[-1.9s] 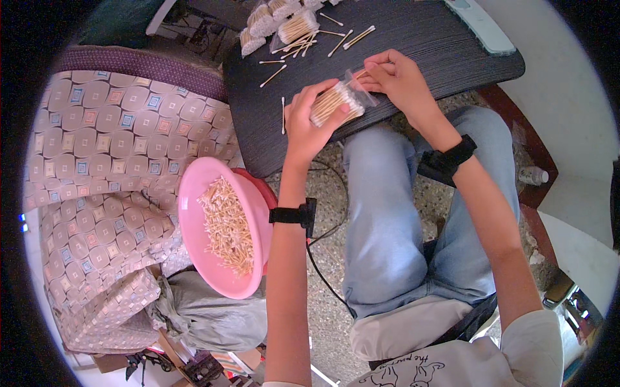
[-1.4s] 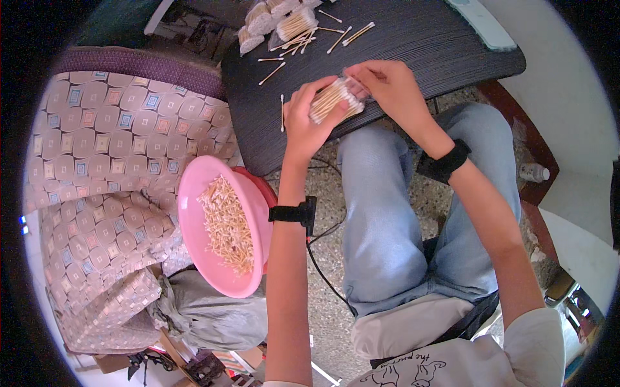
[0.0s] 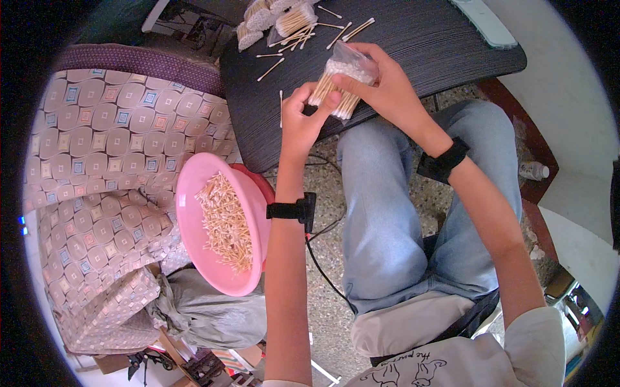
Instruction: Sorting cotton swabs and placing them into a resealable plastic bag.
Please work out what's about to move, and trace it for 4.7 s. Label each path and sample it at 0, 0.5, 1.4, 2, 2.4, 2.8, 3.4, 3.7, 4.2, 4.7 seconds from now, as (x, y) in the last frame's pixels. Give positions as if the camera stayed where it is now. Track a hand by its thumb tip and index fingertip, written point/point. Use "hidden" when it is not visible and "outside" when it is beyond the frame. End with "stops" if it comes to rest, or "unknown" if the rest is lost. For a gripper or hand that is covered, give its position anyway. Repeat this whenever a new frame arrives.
wooden cotton swab: (359, 30) (359, 30) (345, 34) (366, 32) (381, 38) (385, 66) (393, 72) (377, 71) (369, 66) (371, 64)
wooden cotton swab: (357, 28) (357, 28) (344, 32) (365, 30) (374, 34) stops
left hand: (339, 94)/(330, 89) (330, 87)/(320, 75) (333, 89)/(325, 79) stops
right hand: (339, 75)/(344, 65) (374, 45)/(365, 21) (372, 44)/(357, 23) (378, 33)/(381, 29) (387, 36)/(390, 31) (397, 64)/(396, 62) (404, 71)/(403, 68) (387, 71)/(388, 68) (381, 62)/(380, 59) (379, 62)/(376, 58)

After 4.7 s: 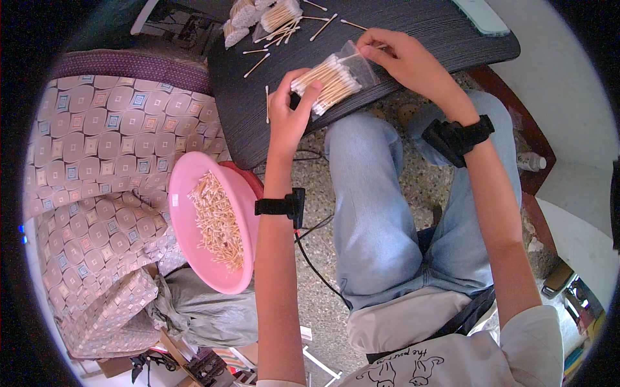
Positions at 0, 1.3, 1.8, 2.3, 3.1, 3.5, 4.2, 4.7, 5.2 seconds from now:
right hand: (364, 52)/(361, 49) (359, 53)/(359, 52) (346, 58)/(346, 58) (346, 58)/(348, 60) (345, 61)/(345, 59) stops

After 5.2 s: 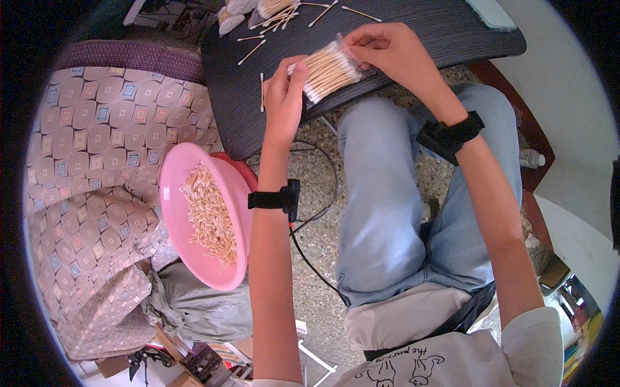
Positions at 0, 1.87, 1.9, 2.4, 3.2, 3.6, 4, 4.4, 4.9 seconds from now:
wooden cotton swab: (361, 14) (357, 11) (357, 11) (384, 48) (354, 49) hidden hidden hidden hidden
right hand: (350, 50)/(345, 47) (384, 23)/(383, 8) (384, 22)/(381, 11) (406, 46)/(401, 55) (369, 45)/(367, 51) (351, 46)/(349, 47) (346, 42)/(347, 41) (349, 45)/(347, 49) (356, 36)/(347, 26)

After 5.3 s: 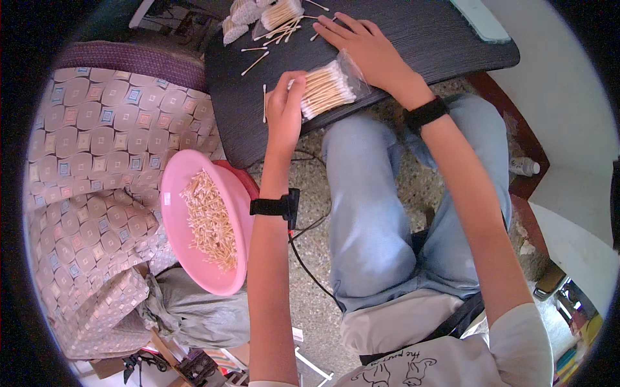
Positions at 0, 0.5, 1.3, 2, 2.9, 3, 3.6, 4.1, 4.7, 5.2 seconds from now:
wooden cotton swab: (323, 28) (361, 32) (358, 67) (359, 66) (350, 67) (351, 65) hidden hidden hidden hidden
right hand: (349, 49)/(320, 27) (363, 32)/(368, 29) (355, 72)/(352, 70) (346, 72)/(347, 67) (345, 69)/(340, 58) (352, 67)/(350, 59) (348, 76)/(350, 72) (344, 72)/(349, 71) (349, 56)/(355, 75) (340, 66)/(349, 98)

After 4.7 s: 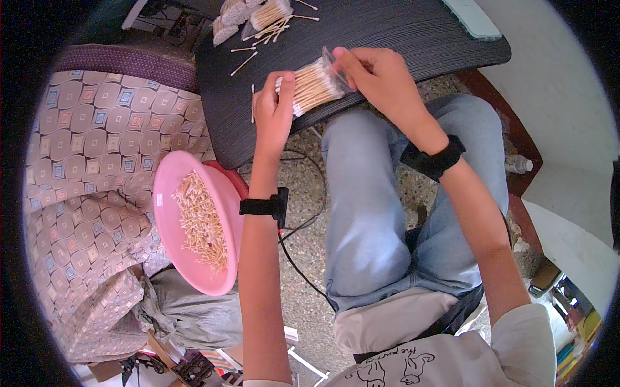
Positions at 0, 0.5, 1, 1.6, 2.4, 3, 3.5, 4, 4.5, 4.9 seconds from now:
clear resealable bag of cotton swabs: (314, 85) (310, 84) (319, 83) (324, 81) (331, 75) (322, 79) (322, 80) (319, 85) (315, 85) (314, 86)
bunch of loose cotton swabs: (272, 31) (272, 31) (272, 31) (268, 35) (320, 16) (336, 32) (332, 27) stops
wooden cotton swab: hidden hidden hidden hidden hidden hidden hidden hidden (365, 24) (339, 68)
left hand: (288, 75)/(293, 80) (286, 75)/(289, 79) (293, 75)/(296, 77) (303, 72)/(303, 71) (310, 69)/(309, 72) (301, 72)/(302, 73) (298, 74)/(299, 77) (295, 78)/(297, 83) (291, 77)/(295, 81) (289, 77)/(294, 80)
right hand: (336, 55)/(343, 74) (326, 65)/(336, 96) (341, 52)/(334, 23) (288, 37)/(269, 30) (316, 14)/(315, 3) (369, 35)/(357, 22) (363, 30)/(368, 25) (365, 24)/(368, 21) (370, 23)/(369, 30) (351, 61)/(353, 71)

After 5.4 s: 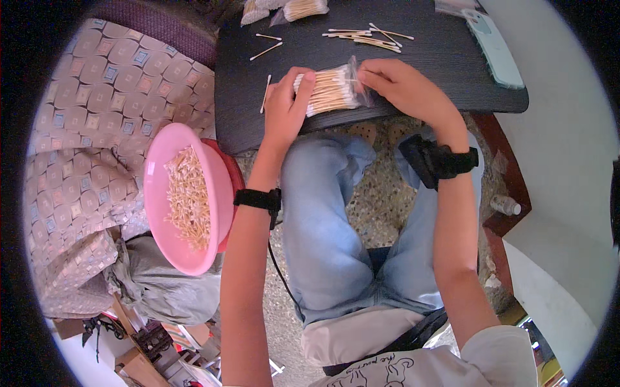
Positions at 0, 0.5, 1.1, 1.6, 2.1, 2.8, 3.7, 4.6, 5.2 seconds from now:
wooden cotton swab: hidden hidden hidden hidden hidden hidden (374, 74) (357, 81) hidden
right hand: (360, 78)/(363, 87) (344, 74)/(358, 70) (349, 76)/(353, 78) (355, 77)/(359, 81) (351, 75)/(356, 73) (396, 45)/(393, 27) (386, 74)/(389, 76) (371, 80)/(375, 83) (344, 82)/(351, 73)

